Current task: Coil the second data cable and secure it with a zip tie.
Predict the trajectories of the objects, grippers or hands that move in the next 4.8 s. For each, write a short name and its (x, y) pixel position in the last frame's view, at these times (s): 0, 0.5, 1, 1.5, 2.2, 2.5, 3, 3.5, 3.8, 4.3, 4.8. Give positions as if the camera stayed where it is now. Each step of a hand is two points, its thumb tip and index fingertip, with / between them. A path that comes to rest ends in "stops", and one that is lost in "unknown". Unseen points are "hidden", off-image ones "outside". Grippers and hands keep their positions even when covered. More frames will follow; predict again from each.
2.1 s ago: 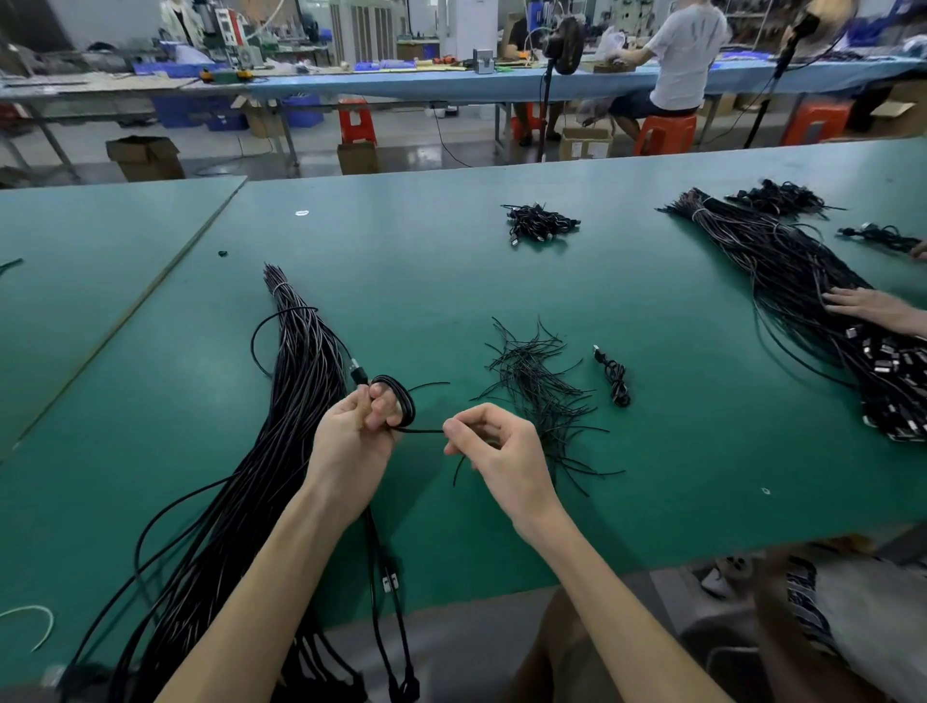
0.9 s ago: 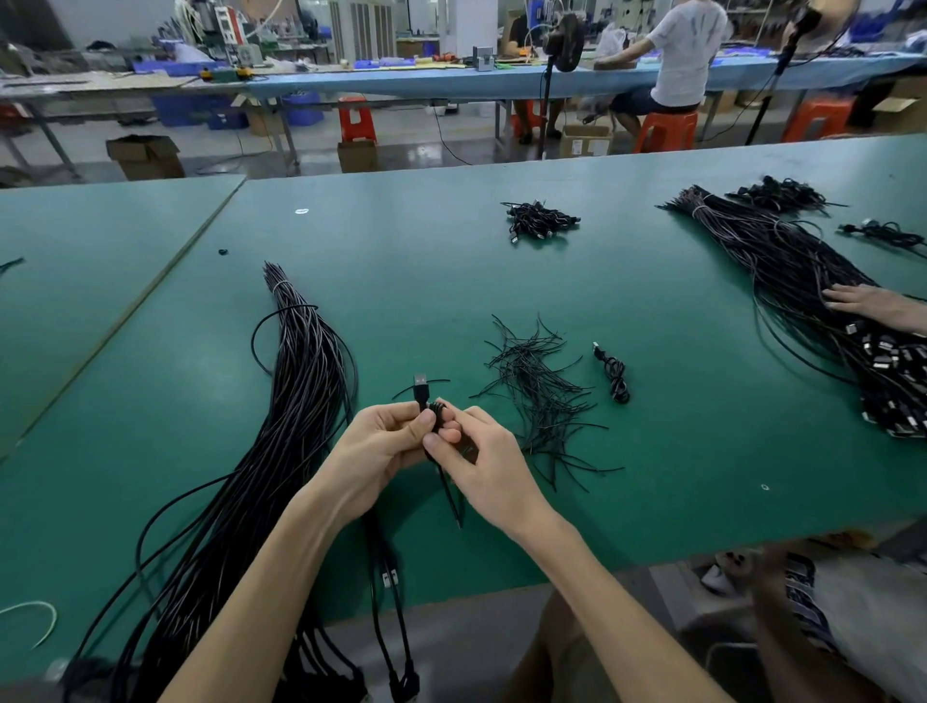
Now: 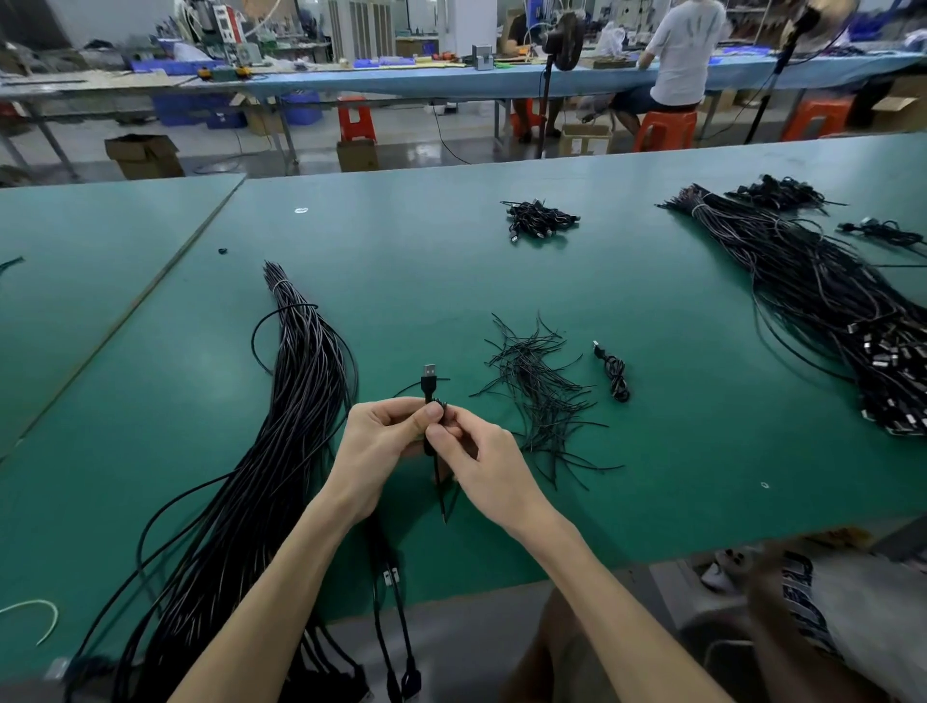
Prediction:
left hand: (437, 406)/(450, 409) (438, 413)/(447, 418) (440, 402)/(447, 422) (432, 397)/(443, 421) (430, 418)/(442, 421) (437, 412)/(444, 428) (437, 413)/(435, 419) (445, 425)/(446, 407) (441, 422)/(448, 409) (431, 422)/(444, 414) (436, 411)/(447, 410)
right hand: (432, 426)/(423, 413) (436, 426)/(429, 398) (428, 423)/(422, 435) (421, 443)/(437, 370) (423, 437)/(440, 388) (432, 427)/(439, 392) (447, 431)/(437, 398) (450, 434)/(433, 424) (451, 432)/(433, 417) (440, 436)/(438, 430) (445, 430)/(441, 421)

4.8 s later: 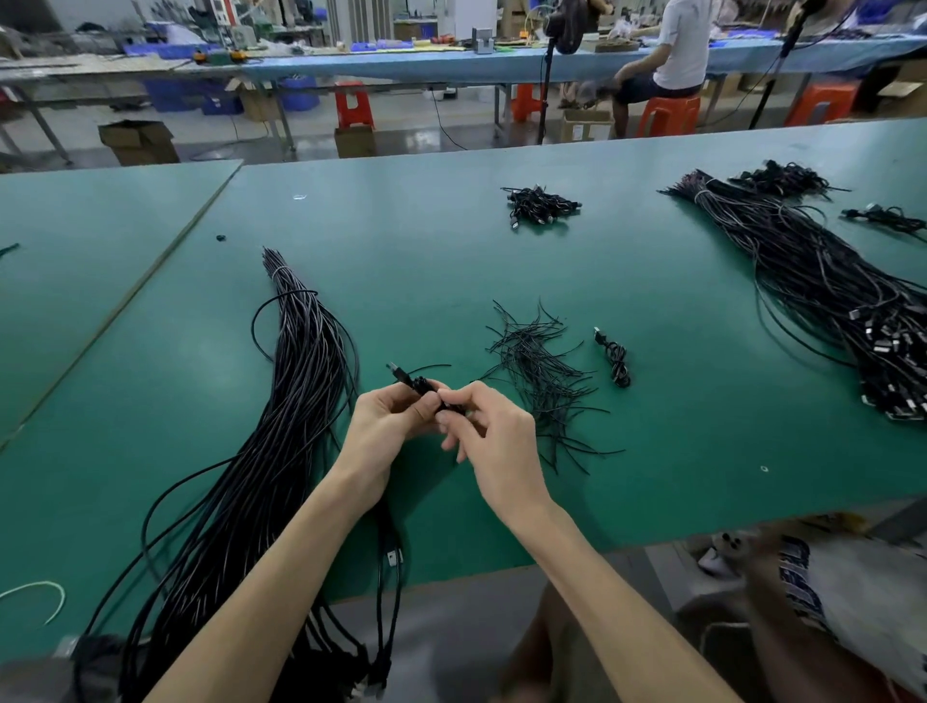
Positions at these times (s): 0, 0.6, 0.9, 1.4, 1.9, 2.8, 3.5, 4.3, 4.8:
black USB data cable: (429, 393) (437, 397) (431, 415) (452, 414) (450, 421) (448, 408) (397, 371) (407, 368) (428, 378)
left hand: (437, 396)/(448, 395) (442, 392)/(450, 392) (426, 418)/(441, 406) (444, 427)/(459, 383) (451, 424)/(431, 430) (435, 405)/(426, 431) (384, 369)/(392, 407) (393, 365)/(399, 403) (419, 378)/(415, 415)
right hand: (447, 415)/(443, 405) (461, 409)/(449, 398) (448, 415)/(439, 408) (471, 415)/(461, 403) (460, 420)/(453, 410) (459, 405)/(448, 388) (432, 366)/(445, 354) (453, 369)/(448, 378) (429, 394)/(432, 404)

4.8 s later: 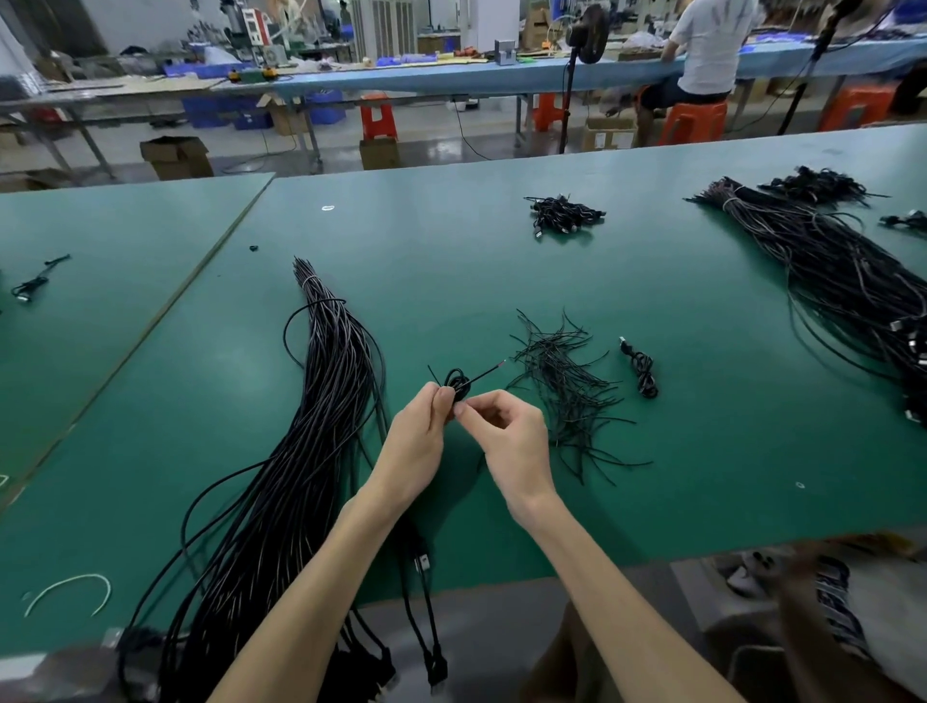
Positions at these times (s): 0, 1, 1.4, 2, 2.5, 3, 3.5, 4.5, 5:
black USB data cable: (455, 386) (455, 406) (456, 396) (456, 391) stops
thin black zip tie: (443, 388) (447, 412) (451, 409) (458, 404) (452, 403) (449, 402) stops
right hand: (456, 401)/(459, 411) (450, 424)/(435, 386) (458, 409)/(453, 406) (465, 405)/(465, 415) (460, 406)/(458, 415) (462, 406)/(453, 414) (454, 413)/(450, 423) (455, 412)/(451, 408) (451, 413)/(455, 411)

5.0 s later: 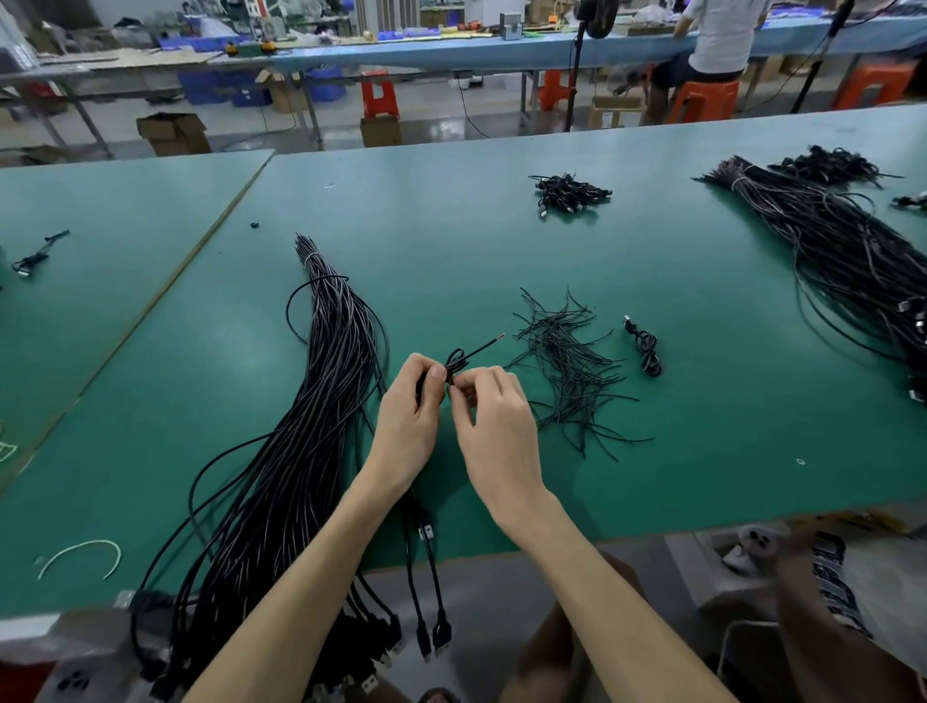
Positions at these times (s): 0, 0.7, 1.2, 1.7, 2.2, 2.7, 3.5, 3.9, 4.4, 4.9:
black USB data cable: (453, 365) (462, 363) (456, 381) (454, 380) (459, 372) (449, 386) (458, 381) (450, 389) (451, 388) (442, 392)
left hand: (441, 367)/(445, 389) (448, 370)/(459, 374) (455, 382)/(462, 377) (443, 359)/(464, 373) (455, 387)/(448, 352) (447, 404)/(469, 389) (469, 398)/(462, 374) (444, 392)/(455, 389) (453, 366)/(456, 401) (438, 406)/(469, 392)
right hand: (454, 387)/(458, 386) (464, 378)/(464, 393) (464, 382)/(471, 399) (468, 378)/(477, 400) (463, 386)/(473, 408) (462, 390)/(469, 407) (465, 392)/(474, 408) (460, 393)/(467, 408) stops

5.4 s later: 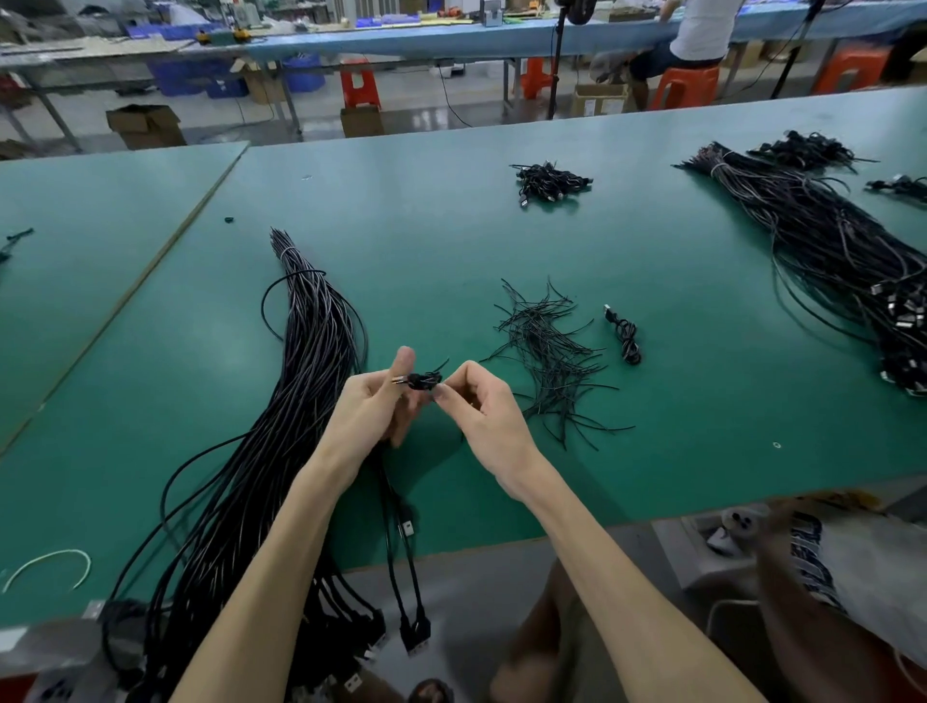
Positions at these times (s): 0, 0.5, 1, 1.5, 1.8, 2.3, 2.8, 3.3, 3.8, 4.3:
black USB data cable: (423, 381) (428, 384) (433, 382) (425, 393) (433, 379) (440, 376) (420, 402) (431, 387) (433, 383) (428, 391)
left hand: (412, 345)/(413, 414) (420, 393)/(429, 370) (400, 345)/(414, 405) (438, 384)/(420, 414) (429, 400)/(439, 385) (410, 353)/(403, 396) (430, 376)/(413, 409) (429, 390)/(437, 368) (432, 395)/(439, 374) (423, 392)/(441, 377)
right hand: (435, 385)/(443, 404) (437, 386)/(444, 404) (440, 384)/(451, 403) (431, 405)/(448, 418) (436, 397)/(451, 413) (441, 389)/(451, 403) (434, 401)/(452, 417) (434, 404)/(440, 415) (433, 399)/(443, 416) (429, 389)/(439, 408)

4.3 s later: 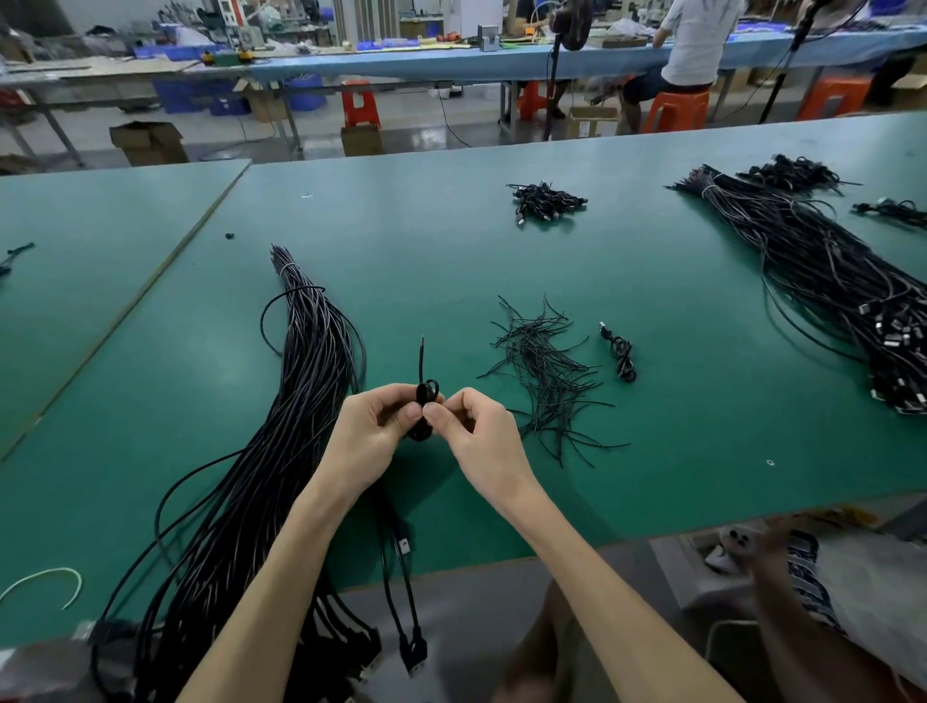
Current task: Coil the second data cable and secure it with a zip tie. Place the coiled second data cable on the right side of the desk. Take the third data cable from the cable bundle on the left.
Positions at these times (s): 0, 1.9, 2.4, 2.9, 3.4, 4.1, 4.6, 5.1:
black USB data cable: (424, 409) (589, 372) (616, 363) (629, 361) stops
thin black zip tie: (424, 410) (589, 372) (616, 363) (629, 361) stops
black USB data cable: hidden hidden hidden hidden (357, 407) (442, 373) (471, 347) (489, 337)
left hand: (419, 409)/(437, 394) (595, 348)/(583, 362) (599, 347)/(598, 346) (516, 309)/(522, 304) (338, 382)/(344, 378) (444, 358)/(437, 360) (414, 358)/(414, 361) (444, 485)/(455, 497)
right hand: (425, 406)/(435, 425) (452, 432)/(456, 433) unknown

